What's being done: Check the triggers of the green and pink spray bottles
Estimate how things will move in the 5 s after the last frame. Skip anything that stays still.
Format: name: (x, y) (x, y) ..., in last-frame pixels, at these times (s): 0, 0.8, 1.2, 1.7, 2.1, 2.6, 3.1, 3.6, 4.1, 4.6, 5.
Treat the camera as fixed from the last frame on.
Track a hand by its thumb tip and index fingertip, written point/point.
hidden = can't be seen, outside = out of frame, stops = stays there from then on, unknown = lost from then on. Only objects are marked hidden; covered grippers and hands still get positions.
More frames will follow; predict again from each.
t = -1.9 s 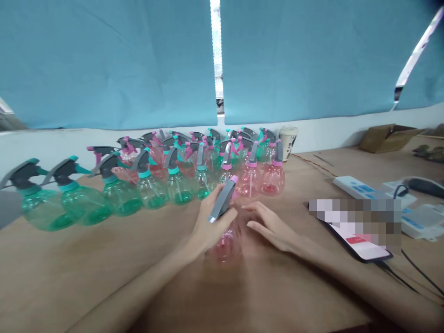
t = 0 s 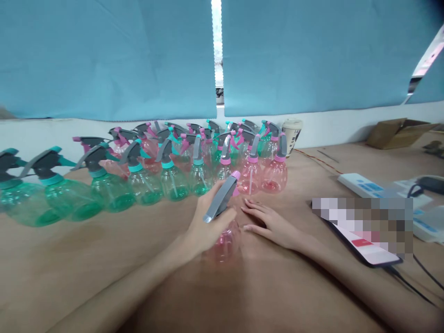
left hand: (229, 211)/(233, 199) (227, 210)/(231, 208) (228, 211)/(236, 197) (230, 211)/(239, 190) (230, 212)/(240, 186) (228, 211)/(237, 197) (231, 210)/(238, 189) (231, 208)/(235, 198) (231, 208)/(233, 198) (230, 208)/(232, 202) (227, 209)/(223, 209)

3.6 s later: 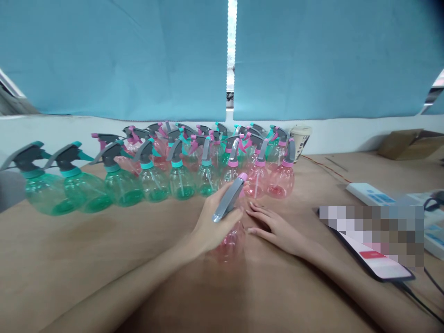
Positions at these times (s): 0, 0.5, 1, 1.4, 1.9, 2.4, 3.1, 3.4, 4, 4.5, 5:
left hand: (238, 210)/(242, 200) (237, 210)/(240, 200) (237, 210)/(239, 203) (234, 211)/(230, 210) (237, 211)/(237, 207) (234, 213)/(238, 205) (235, 211)/(238, 203) (235, 211)/(238, 203) (234, 211)/(234, 210) (235, 210)/(237, 204) (235, 209)/(232, 208)

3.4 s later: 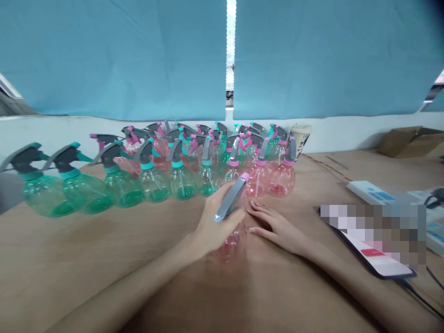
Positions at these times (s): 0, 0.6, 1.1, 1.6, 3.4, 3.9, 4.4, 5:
pink spray bottle: (229, 232) (228, 233) (229, 231) (229, 232) (309, 213) (311, 188) (312, 172) (309, 178)
left hand: (237, 211)/(240, 203) (236, 211)/(236, 210) (237, 209)/(239, 204) (236, 209)/(234, 208) (346, 207)/(319, 166) (294, 223)/(290, 202) (260, 217)/(264, 206) (86, 216)/(91, 210)

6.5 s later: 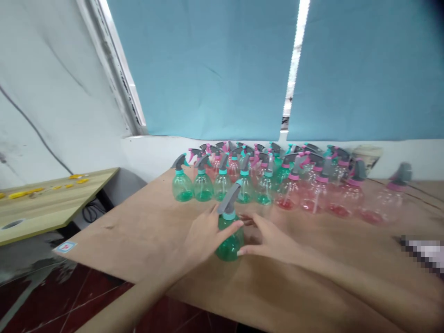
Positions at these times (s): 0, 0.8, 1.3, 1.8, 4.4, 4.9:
green spray bottle: (230, 230) (318, 222) (311, 213) (314, 211) hidden (318, 208)
left hand: (240, 225)/(231, 215) (318, 213)/(320, 196) (305, 209)/(310, 192) (309, 208)/(309, 199) unknown
right hand: (240, 252)/(239, 216) (310, 256)/(291, 209) (309, 243)/(298, 219) (310, 242)/(299, 218) (314, 239)/(302, 220) (314, 239)/(301, 218)

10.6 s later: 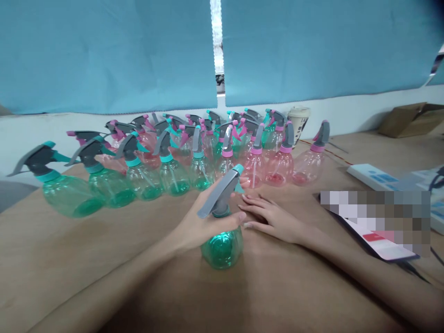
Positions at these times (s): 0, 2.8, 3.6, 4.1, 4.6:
green spray bottle: hidden (212, 237) outside (12, 227) (33, 210)
right hand: (248, 228)/(238, 206) (242, 223)/(240, 211) (116, 225)/(123, 218) (29, 216)/(68, 181) (33, 213)/(73, 188)

